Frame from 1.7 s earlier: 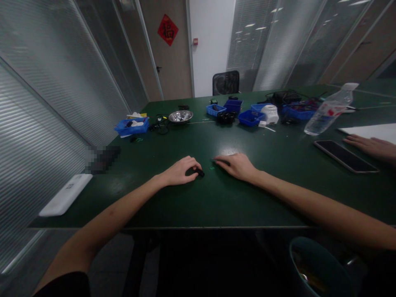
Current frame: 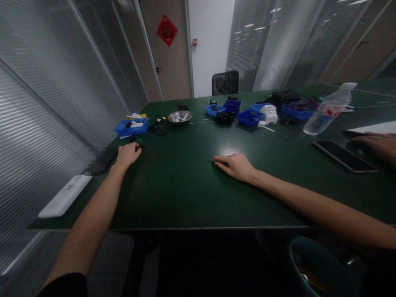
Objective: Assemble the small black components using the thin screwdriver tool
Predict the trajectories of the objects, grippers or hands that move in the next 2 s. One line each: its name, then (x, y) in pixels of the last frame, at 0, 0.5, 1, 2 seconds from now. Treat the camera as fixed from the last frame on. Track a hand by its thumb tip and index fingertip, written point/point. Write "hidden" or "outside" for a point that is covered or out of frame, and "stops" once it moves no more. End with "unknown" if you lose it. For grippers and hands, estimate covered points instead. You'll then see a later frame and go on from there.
left hand: (142, 149)/(139, 148) (127, 149)/(126, 145) (127, 151)/(124, 150) (134, 145)/(134, 144)

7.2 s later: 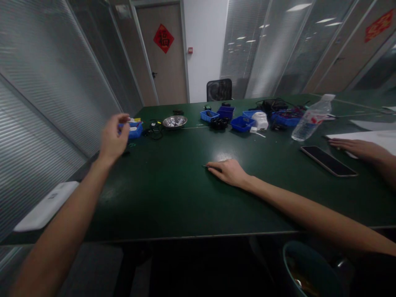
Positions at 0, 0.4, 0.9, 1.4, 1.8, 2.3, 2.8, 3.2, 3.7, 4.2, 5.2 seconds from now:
thin screwdriver: (209, 167) (208, 167) (208, 168) (209, 167) (208, 168) (208, 168) (208, 168) (205, 174) (207, 178) stops
small black component: (126, 154) (126, 154) (126, 154) (128, 154) (128, 155) (168, 163) (194, 180) stops
left hand: (133, 135)/(131, 127) (134, 153)/(125, 147) (128, 156)/(128, 151) (127, 154)/(128, 153) (127, 155)/(128, 154) (171, 165)/(171, 164) (197, 183)/(199, 182) (196, 183)/(200, 173) (196, 183)/(197, 181) stops
right hand: (211, 170)/(206, 166) (211, 170)/(206, 166) (211, 170)/(206, 165) (211, 170)/(206, 166) (211, 170)/(206, 165) (210, 171)/(206, 166) (210, 171)/(205, 167) (209, 177)/(203, 173) (212, 181)/(206, 179) stops

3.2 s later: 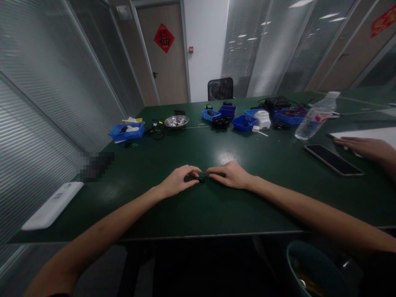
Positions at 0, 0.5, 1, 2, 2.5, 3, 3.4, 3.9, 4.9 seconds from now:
tiny green clip: (200, 177) (201, 179) (201, 179) (201, 178) (200, 176) (203, 176) (203, 176) (202, 175) (206, 211)
left hand: (198, 183)/(202, 173) (198, 183)/(199, 180) stops

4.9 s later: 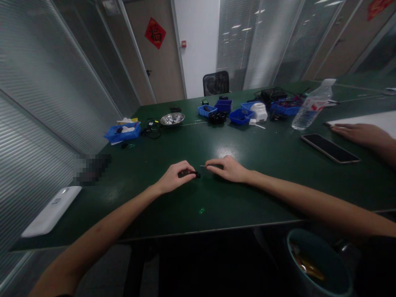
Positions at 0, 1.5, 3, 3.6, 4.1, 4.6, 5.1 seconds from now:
small black component: (190, 173) (195, 193) (164, 161) (121, 156) stops
left hand: (195, 176)/(196, 175) (196, 201)/(208, 193) (168, 163)/(170, 162) (124, 157)/(125, 157) (121, 157)/(116, 160) (117, 154)/(115, 154) (119, 151)/(118, 150)

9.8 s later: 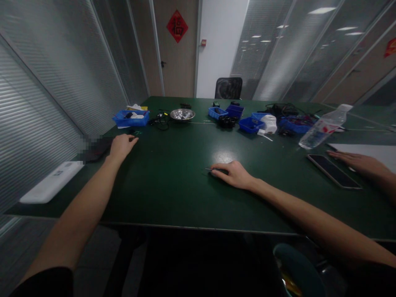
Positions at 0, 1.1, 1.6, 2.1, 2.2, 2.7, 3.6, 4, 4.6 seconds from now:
thin screwdriver: (211, 170) (209, 174) (207, 175) (205, 175) (205, 175) (209, 171) (218, 163) stops
small black component: (132, 139) (193, 171) (193, 171) (194, 171) (195, 172) (197, 172) (200, 172) (196, 169) (143, 141)
left hand: (137, 140)/(135, 139) (199, 178)/(200, 174) (200, 178)/(199, 173) (200, 178)/(200, 173) (200, 179)/(201, 174) (201, 179)/(204, 171) (200, 177)/(206, 175) (197, 171)/(202, 171) (145, 142)/(145, 141)
right hand: (214, 172)/(210, 170) (213, 179)/(208, 175) (212, 180)/(206, 176) (208, 180)/(203, 175) (208, 180)/(204, 174) (209, 175)/(209, 172) (219, 160)/(222, 159) stops

